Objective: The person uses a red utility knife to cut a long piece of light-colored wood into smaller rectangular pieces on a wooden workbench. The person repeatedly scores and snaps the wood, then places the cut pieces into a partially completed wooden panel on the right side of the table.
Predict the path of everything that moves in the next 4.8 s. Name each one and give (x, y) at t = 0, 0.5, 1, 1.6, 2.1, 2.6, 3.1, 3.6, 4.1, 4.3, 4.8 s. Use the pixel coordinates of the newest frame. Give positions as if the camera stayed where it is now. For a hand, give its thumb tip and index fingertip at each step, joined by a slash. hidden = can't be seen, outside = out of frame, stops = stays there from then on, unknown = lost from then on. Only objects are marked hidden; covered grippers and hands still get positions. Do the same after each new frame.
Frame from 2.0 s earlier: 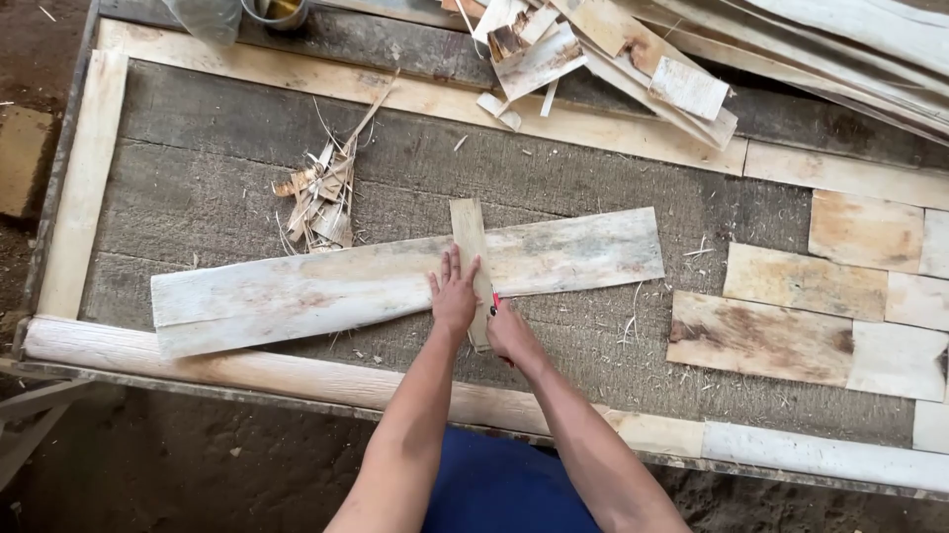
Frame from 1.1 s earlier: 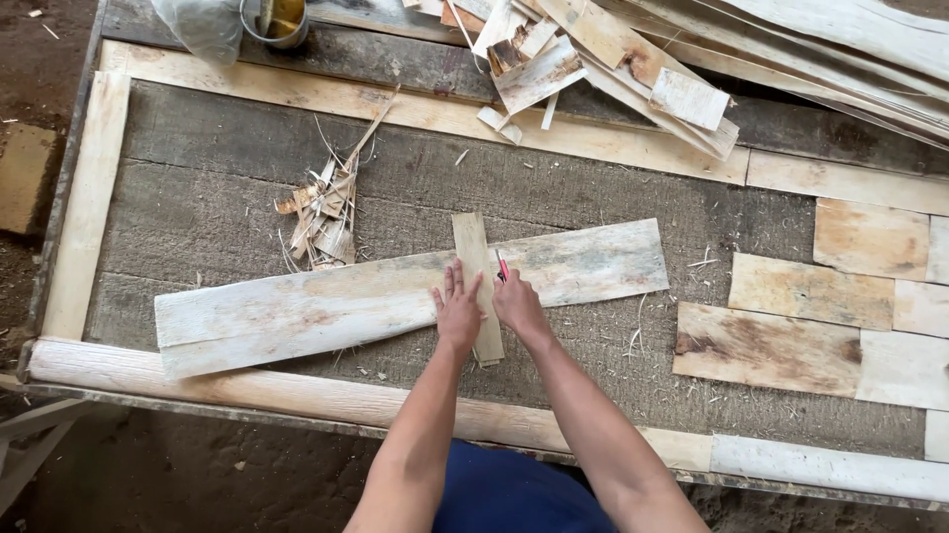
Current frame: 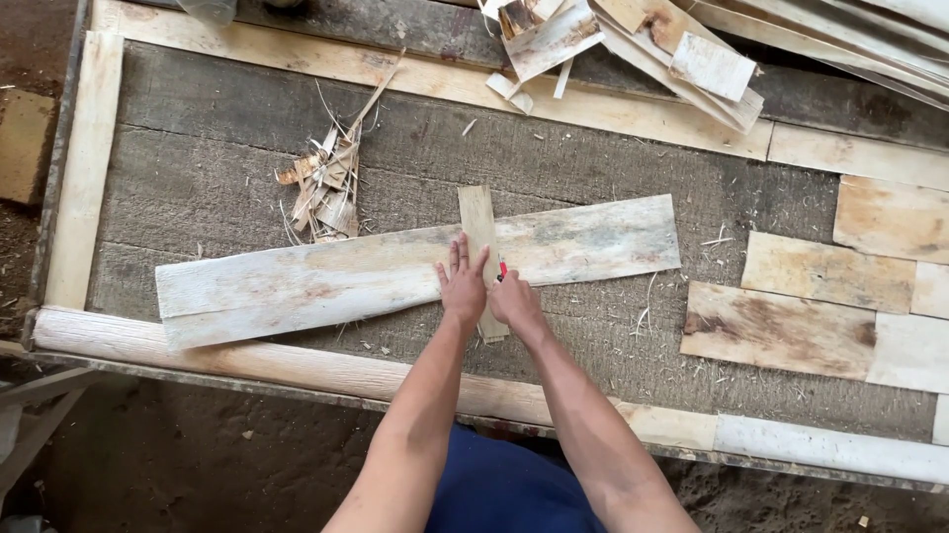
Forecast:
red utility knife: (501, 271) (510, 309) (515, 271) (501, 231) (498, 233) (505, 275) (512, 317) (538, 349) (554, 326) (546, 332) (527, 351)
short pale wooden guide strip: (483, 261) (483, 261) (483, 261) (483, 261) (483, 261) (483, 261) (483, 261) (483, 256) (442, 170) stops
left hand: (490, 289)/(487, 250) (490, 292)/(486, 249) (491, 292)/(488, 247) (490, 291)/(488, 247) (491, 292)/(488, 248) (486, 290)/(490, 247) (491, 290)/(488, 246) (501, 294)/(467, 247) (454, 210)/(442, 165) (478, 237)/(472, 211) (471, 239)/(480, 201)
right hand: (489, 287)/(502, 291) (496, 329)/(506, 336) (502, 285)/(509, 295) (489, 247)/(501, 254) (487, 247)/(499, 254) (491, 294)/(501, 302) (498, 335)/(506, 340) (525, 359)/(530, 366) (539, 339)/(546, 345) (537, 340)/(540, 337) (530, 369)/(532, 345)

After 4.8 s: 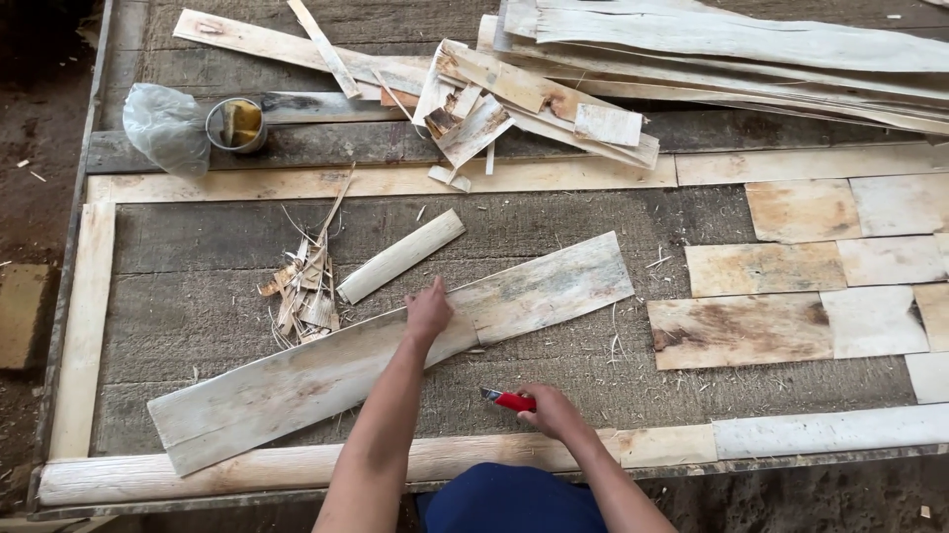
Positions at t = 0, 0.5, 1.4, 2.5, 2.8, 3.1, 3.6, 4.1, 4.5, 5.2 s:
red utility knife: (513, 401) (528, 437) stops
long pale wood veneer sheet: (396, 346) (403, 364) (410, 408) (484, 369) (447, 343) (453, 344) (436, 353) (422, 380) (437, 378) (370, 397)
left hand: (439, 309)/(441, 274) (463, 306)/(457, 309) (486, 326)/(476, 347) (489, 308)/(474, 314) (480, 321)/(474, 320) (466, 315)/(453, 302) (442, 294)/(435, 316) (474, 314)/(462, 334) (477, 313)/(465, 331) (480, 305)/(470, 327)
right hand: (517, 417)/(516, 394) (514, 324)/(516, 309) (509, 306)/(523, 325) (528, 327)/(531, 315) (529, 304)/(533, 302) (533, 310)/(534, 316) (523, 376)/(526, 360) (520, 300)/(542, 315) (522, 302)/(544, 322) (529, 286)/(540, 314)

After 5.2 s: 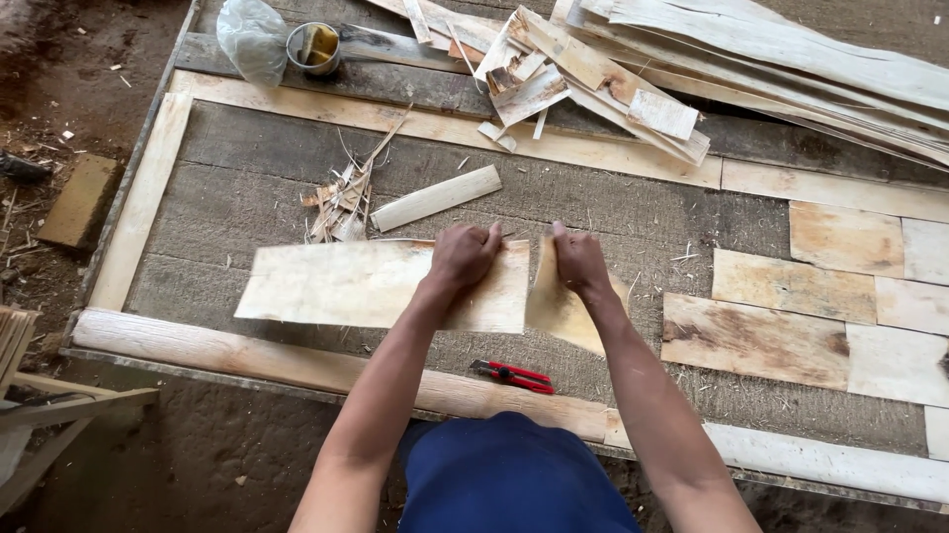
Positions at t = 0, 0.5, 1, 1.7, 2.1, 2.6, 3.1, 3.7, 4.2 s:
red utility knife: (516, 376) (516, 376) (516, 376) (516, 376) (516, 376) (521, 380) (519, 383) (559, 334) (600, 324)
long pale wood veneer sheet: (383, 284) (310, 248) (297, 254) (294, 266) stops
stained rectangular veneer piece: (572, 301) (614, 301) (575, 275) (521, 292) (482, 301) (461, 328) (449, 335) (483, 311) (513, 259)
left hand: (501, 231)/(487, 255) (477, 224)/(461, 247) (435, 240)/(422, 255) (493, 287)/(493, 284) (457, 303)/(456, 304) (434, 335)/(433, 338) (422, 340)/(421, 345) (443, 299)/(441, 281) (490, 288)/(487, 266)
right hand: (551, 231)/(556, 265) (548, 230)/(561, 262) (562, 216)/(566, 235) (587, 220)/(575, 234) (526, 349)/(527, 344) (517, 384)/(518, 370) (518, 387)/(520, 374) (555, 342)/(558, 325) (576, 306)/(570, 307)

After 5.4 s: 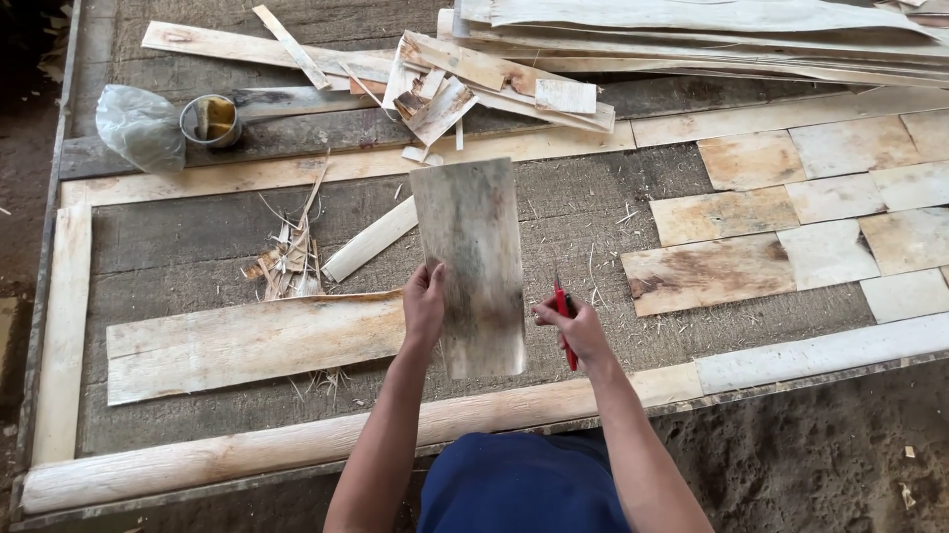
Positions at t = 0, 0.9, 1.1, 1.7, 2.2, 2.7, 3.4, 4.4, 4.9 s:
red utility knife: (565, 323) (574, 319) (566, 317) (615, 288) (595, 273) (569, 283) (564, 302) (561, 312) (541, 270)
stained rectangular veneer piece: (472, 269) (451, 256) (443, 260) (511, 265) (521, 337) (487, 299) (502, 295) (499, 293) (496, 288)
left hand: (442, 269)/(447, 282) (453, 284)/(429, 266) (459, 297)/(445, 285) (383, 301)/(365, 304) (489, 312)/(499, 294) (476, 288)/(467, 281) (470, 285)/(452, 270) (487, 313)/(461, 277) (484, 290)/(478, 257)
right hand: (537, 312)/(541, 312) (558, 296)/(564, 305) (561, 293)/(559, 302) (602, 269)/(606, 274) (573, 260)/(581, 270) (528, 284)/(547, 289) (543, 301)/(546, 295) (540, 312)/(544, 308) (527, 271)/(532, 279)

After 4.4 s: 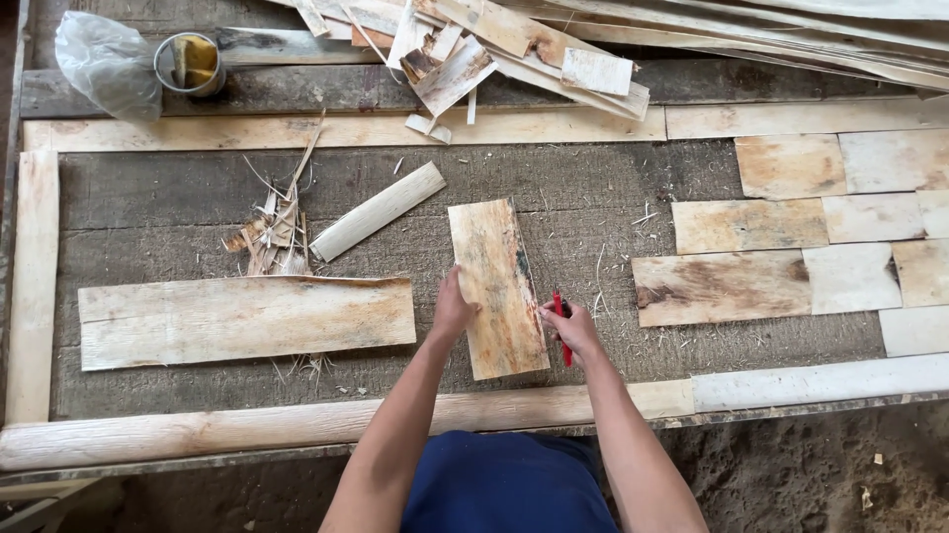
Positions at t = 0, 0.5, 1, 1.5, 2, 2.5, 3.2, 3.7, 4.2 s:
red utility knife: (562, 323) (546, 278) (513, 205) (509, 206) (505, 206) (506, 209) (508, 235) (510, 253) (513, 266)
stained rectangular veneer piece: (498, 289) (496, 281) (495, 269) stops
left hand: (483, 307)/(460, 267) (483, 285)/(480, 248) (495, 291)/(488, 243) (496, 291)/(488, 243) (498, 290)/(489, 244) (500, 291)/(489, 239) (500, 290)/(488, 238) (494, 294)/(487, 246) (502, 313)/(496, 269)
right hand: (540, 316)/(545, 310) (532, 270)/(535, 278) (499, 218)/(512, 225) (500, 220)/(509, 227) (496, 222)/(508, 227) (495, 223)/(505, 231) (496, 251)/(506, 259) (498, 268)/(511, 276) (499, 283)/(512, 290)

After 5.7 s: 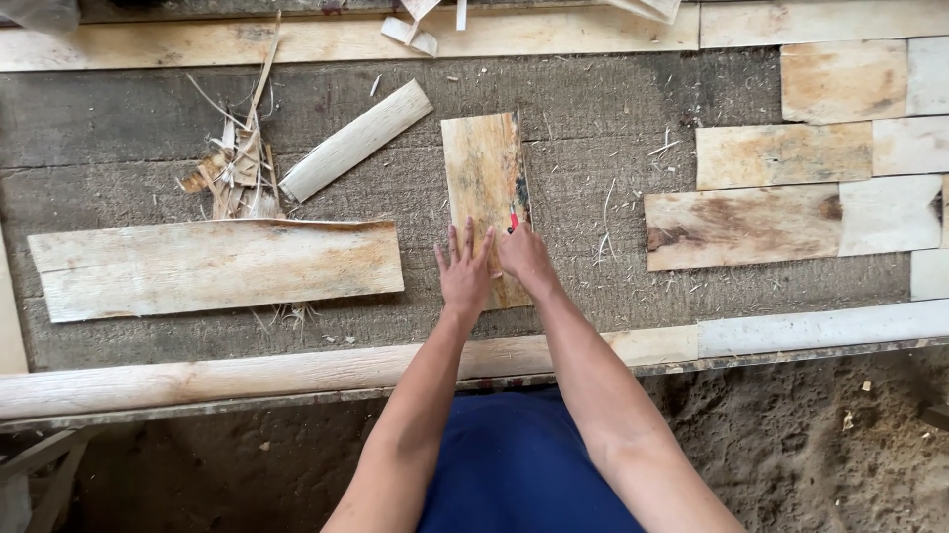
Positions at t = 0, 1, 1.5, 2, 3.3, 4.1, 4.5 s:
red utility knife: (513, 222) (516, 262) (520, 286) (525, 316) (511, 296) (535, 274) (523, 282)
narrow dark-edged wood offcut: hidden hidden hidden (523, 209) (479, 205) (266, 93) (266, 93)
left hand: (500, 275)/(492, 229) (501, 271)/(492, 227) (501, 272)/(492, 228) (503, 272)/(493, 229) (490, 279)/(483, 273) (475, 287)/(468, 275) (456, 281)/(461, 270)
right hand: (495, 245)/(508, 248) (496, 281)/(510, 282) (506, 302)/(518, 301) (516, 327)/(527, 332) (483, 312)/(498, 310) (514, 292)/(522, 289) (504, 295)/(512, 294)

